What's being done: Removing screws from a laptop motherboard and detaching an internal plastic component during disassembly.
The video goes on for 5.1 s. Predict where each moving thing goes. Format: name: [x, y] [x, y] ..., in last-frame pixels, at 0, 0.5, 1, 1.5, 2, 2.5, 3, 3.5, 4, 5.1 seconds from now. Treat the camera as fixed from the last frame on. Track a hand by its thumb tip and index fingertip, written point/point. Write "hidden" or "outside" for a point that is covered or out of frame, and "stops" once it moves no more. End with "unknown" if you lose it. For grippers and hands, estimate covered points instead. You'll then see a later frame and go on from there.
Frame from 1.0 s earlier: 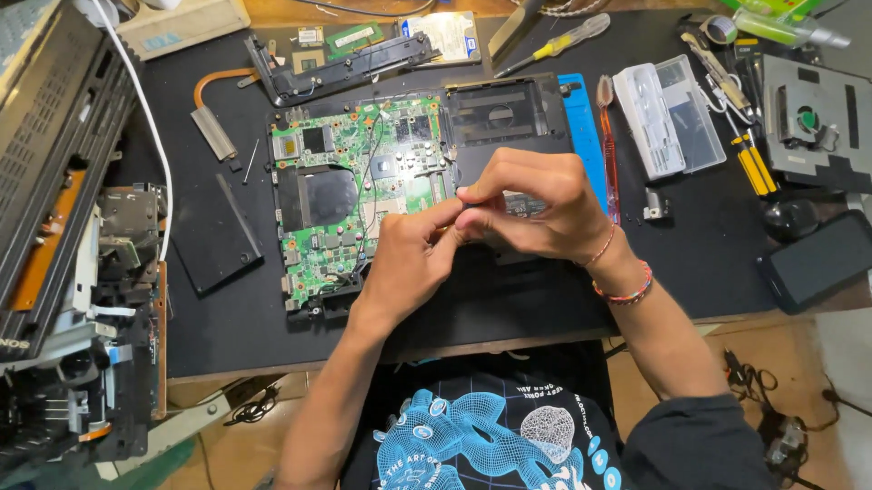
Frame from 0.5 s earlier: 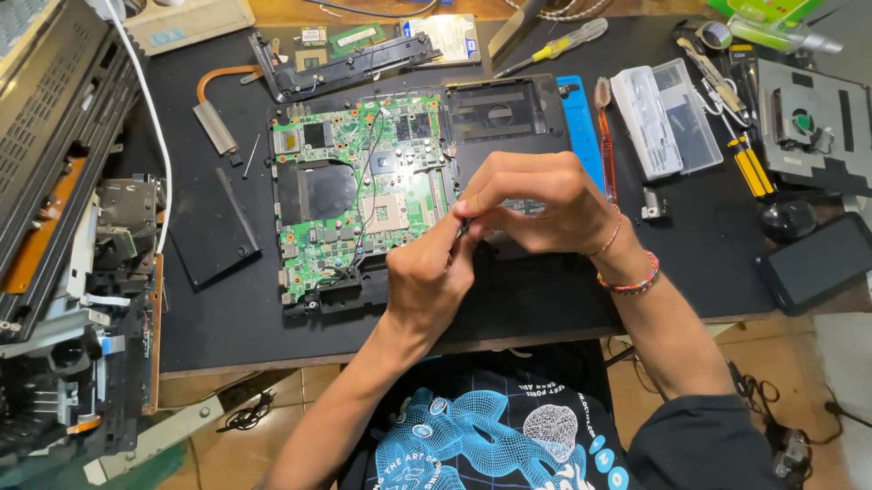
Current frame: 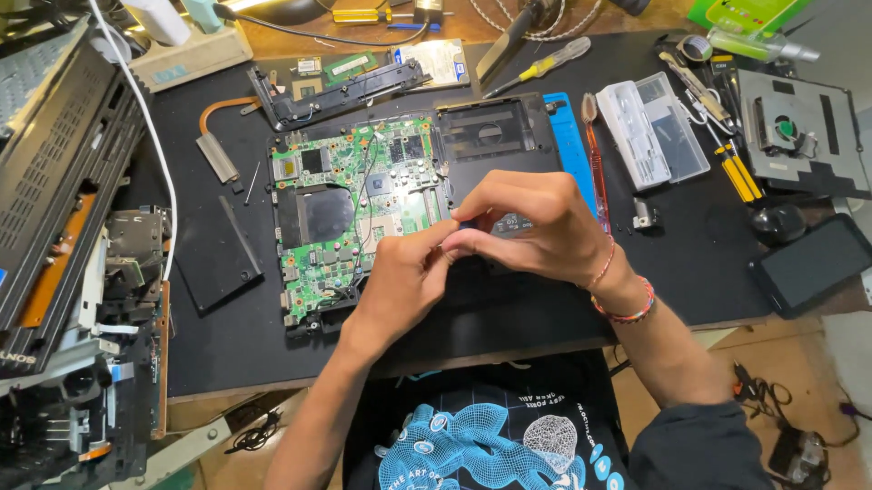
left hand: [464, 245]/[462, 254] [455, 221]/[486, 203] [451, 209]/[461, 228] [459, 217]/[443, 236] [469, 220]/[448, 231] [472, 228]/[456, 232] [474, 228]/[456, 233] [473, 231]/[455, 222] [473, 233]/[469, 231] [460, 224]/[464, 227]
right hand: [449, 231]/[460, 222] [451, 225]/[457, 222] [448, 235]/[473, 236] [444, 234]/[463, 236] [454, 232]/[458, 234] [446, 237]/[457, 239] [452, 237]/[461, 238] [456, 231]/[459, 242] [453, 238]/[468, 238] [444, 240]/[461, 237]

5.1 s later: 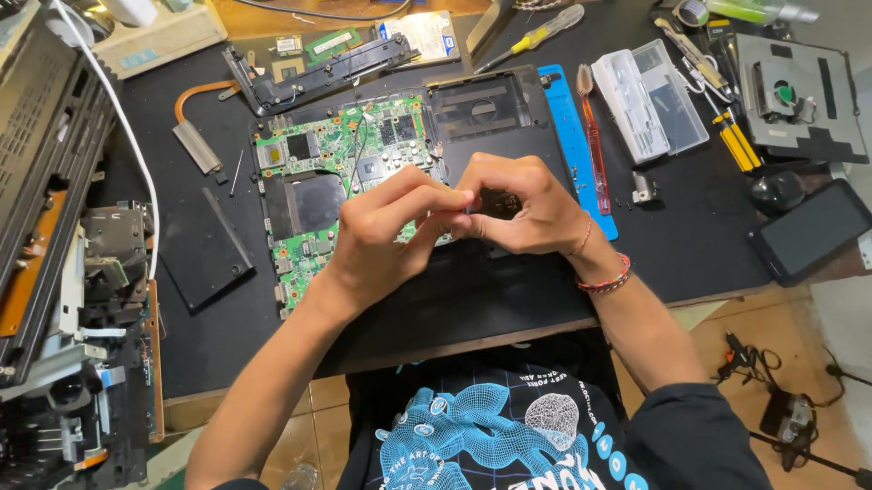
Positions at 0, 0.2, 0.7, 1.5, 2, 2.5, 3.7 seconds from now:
small blue-handled screwdriver: [469, 211] [467, 210] [464, 209] [460, 207] hidden hidden [513, 201]
left hand: [461, 203]/[466, 205] [463, 210]/[466, 210] [465, 215]/[457, 218] [467, 211]/[471, 190] [475, 227]/[484, 215] [450, 220]/[470, 203] [462, 220]/[474, 210]
right hand: [444, 221]/[462, 216] [445, 227]/[462, 222] [450, 229]/[455, 226] [457, 232]/[472, 198] [462, 221]/[479, 214] [449, 211]/[475, 212] [492, 201]/[514, 192]

